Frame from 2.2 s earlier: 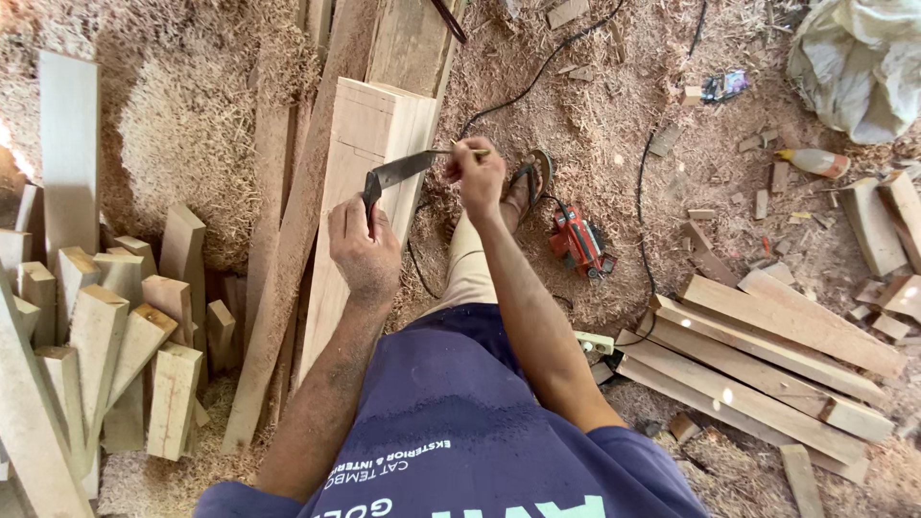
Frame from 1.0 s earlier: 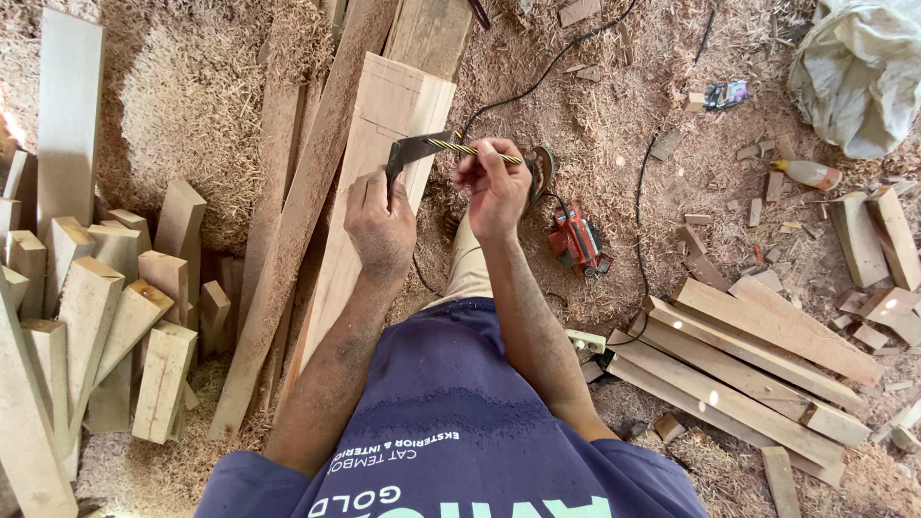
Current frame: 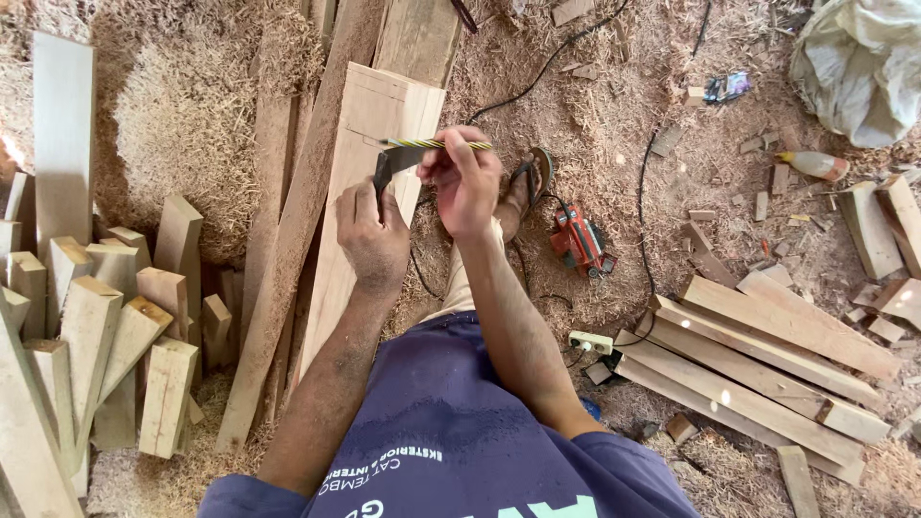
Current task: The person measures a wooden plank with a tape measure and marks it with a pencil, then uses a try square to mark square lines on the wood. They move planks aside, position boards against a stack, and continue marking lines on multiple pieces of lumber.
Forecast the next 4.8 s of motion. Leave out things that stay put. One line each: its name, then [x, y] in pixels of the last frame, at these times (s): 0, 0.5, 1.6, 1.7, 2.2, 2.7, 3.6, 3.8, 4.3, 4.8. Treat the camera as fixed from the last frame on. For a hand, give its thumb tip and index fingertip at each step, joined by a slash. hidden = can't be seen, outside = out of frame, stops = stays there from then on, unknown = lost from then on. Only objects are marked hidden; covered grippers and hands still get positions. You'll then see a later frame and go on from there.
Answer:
black metal try square: [394, 160] [398, 161] [396, 159] [395, 167] [404, 128] [408, 118] stops
yellow and black striped pencil: [436, 144] [465, 145] [461, 161] [483, 169] [518, 160] [513, 151] [484, 108] [469, 94] stops
left hand: [389, 189]/[373, 178] [387, 191]/[373, 181] [386, 188]/[373, 181] [386, 198]/[373, 190] [397, 158]/[383, 145] [399, 148]/[384, 136] stops
right hand: [457, 134]/[445, 138] [462, 128]/[449, 136] [473, 152]/[460, 154] [497, 160]/[485, 163] [533, 152]/[520, 154] [528, 144]/[514, 148] [493, 81]/[482, 89] [465, 70]/[454, 86] [487, 70]/[475, 78] [480, 84]/[467, 91]

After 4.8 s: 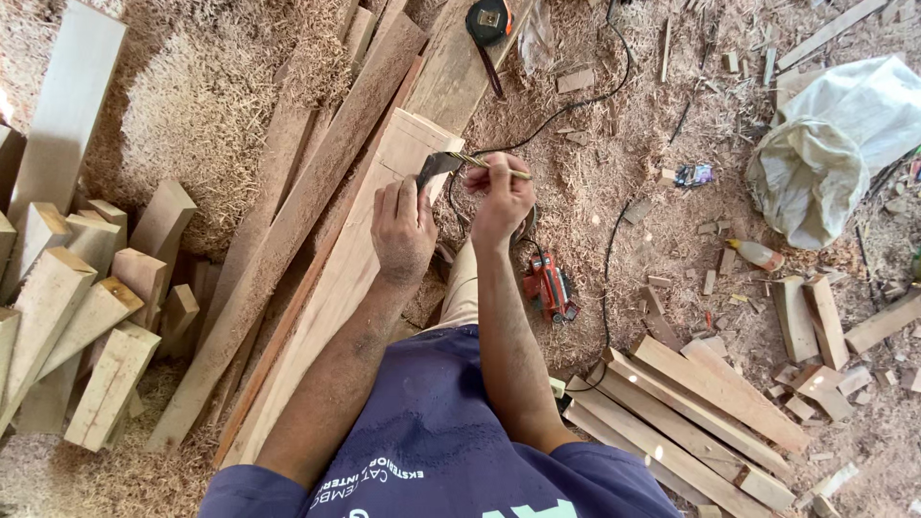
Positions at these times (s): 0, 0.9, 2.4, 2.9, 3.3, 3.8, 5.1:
black metal try square: [433, 165] [433, 163] [436, 160] [436, 158] [436, 159] [433, 163] [587, 175]
yellow and black striped pencil: [489, 164] [511, 172] [493, 157] [495, 157] [493, 158] [486, 156] hidden
left hand: [425, 190]/[412, 175] [422, 187]/[409, 176] [422, 187]/[409, 170] [424, 183]/[413, 170] [424, 187]/[411, 171] [422, 187]/[409, 175] [324, 320]/[320, 312]
right hand: [502, 154]/[489, 156] [528, 163]/[510, 167] [503, 134]/[490, 140] [510, 133]/[498, 139] [506, 139]/[489, 143] [486, 135]/[472, 152] [594, 151]/[597, 167]

